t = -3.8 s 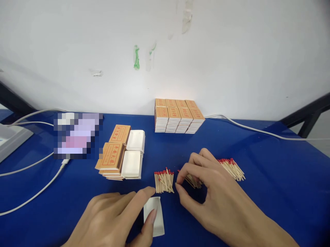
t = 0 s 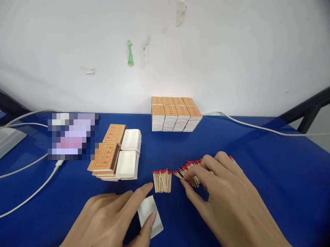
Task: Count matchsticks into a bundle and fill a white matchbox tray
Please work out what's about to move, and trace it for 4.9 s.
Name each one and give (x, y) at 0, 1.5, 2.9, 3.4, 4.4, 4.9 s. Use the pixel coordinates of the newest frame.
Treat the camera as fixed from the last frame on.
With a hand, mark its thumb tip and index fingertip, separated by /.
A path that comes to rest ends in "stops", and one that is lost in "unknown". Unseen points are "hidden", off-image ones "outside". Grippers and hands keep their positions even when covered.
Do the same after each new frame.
red-tipped matchstick: (179, 176) (167, 178) hidden hidden hidden hidden
red-tipped matchstick: hidden hidden (178, 180) (166, 176) hidden hidden
right hand: (189, 174)/(192, 187) (170, 177)/(178, 195) (188, 177)/(190, 191) (169, 175)/(175, 188) (169, 171)/(173, 186) (175, 167)/(179, 184)

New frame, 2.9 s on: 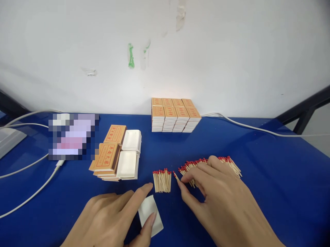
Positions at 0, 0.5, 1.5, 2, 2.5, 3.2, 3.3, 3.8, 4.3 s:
red-tipped matchstick: (178, 180) (166, 176) hidden hidden hidden hidden hidden hidden hidden
right hand: (188, 177)/(190, 190) (169, 175)/(175, 188) (169, 171)/(173, 186) (175, 167)/(179, 184) (171, 171)/(171, 182) (170, 171)/(167, 183) (172, 169)/(170, 181) (170, 178)/(168, 190) (169, 174)/(167, 187)

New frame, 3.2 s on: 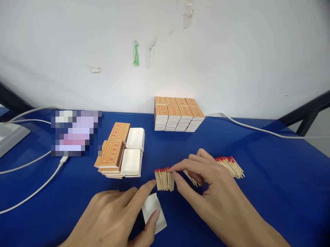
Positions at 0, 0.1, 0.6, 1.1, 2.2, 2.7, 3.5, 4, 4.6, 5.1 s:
red-tipped matchstick: hidden hidden hidden hidden hidden hidden (185, 175) (183, 177) (171, 175) hidden
left hand: (155, 208)/(162, 186) (154, 208)/(161, 185) (154, 208)/(162, 183) (153, 206)/(161, 182) (155, 206)/(162, 177) (155, 205)/(162, 178) (157, 209)/(161, 182) stops
right hand: (173, 170)/(170, 181) (176, 168)/(173, 179) (173, 176)/(172, 188) (173, 172)/(171, 185) (179, 171)/(180, 184) (179, 172)/(180, 186) (195, 170)/(195, 185) (193, 171)/(193, 185) (174, 169)/(179, 181) (195, 161)/(200, 175)

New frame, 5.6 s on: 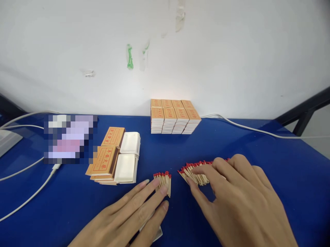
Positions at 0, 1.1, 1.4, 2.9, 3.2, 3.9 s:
red-tipped matchstick: (184, 178) (168, 181) (168, 181) hidden hidden hidden
red-tipped matchstick: hidden hidden hidden (181, 182) (177, 183) (174, 184)
left hand: (150, 225)/(169, 205) (149, 224)/(162, 202) (156, 232)/(165, 202) unknown
right hand: (198, 174)/(198, 184) (170, 179)/(175, 195) (170, 178)/(175, 195) (187, 179)/(188, 193) (185, 180)/(185, 193) (184, 179)/(183, 193)

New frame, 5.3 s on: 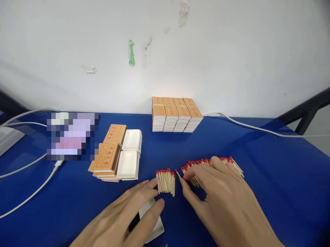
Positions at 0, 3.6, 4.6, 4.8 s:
right hand: (189, 175)/(191, 188) (178, 174)/(185, 188) (186, 170)/(183, 175) (187, 169)/(177, 167)

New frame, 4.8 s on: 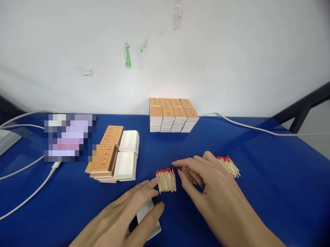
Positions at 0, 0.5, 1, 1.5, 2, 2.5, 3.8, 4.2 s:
red-tipped matchstick: hidden hidden (181, 176) (180, 172) (168, 178) hidden hidden hidden
red-tipped matchstick: hidden hidden hidden hidden hidden hidden (183, 176) (175, 180)
right hand: (184, 169)/(174, 168) (191, 167)/(186, 172) (191, 173)/(192, 185) (185, 171)/(191, 183) (169, 174)/(176, 188) (179, 169)/(185, 182) (199, 176)/(193, 188) (182, 177)/(185, 188)

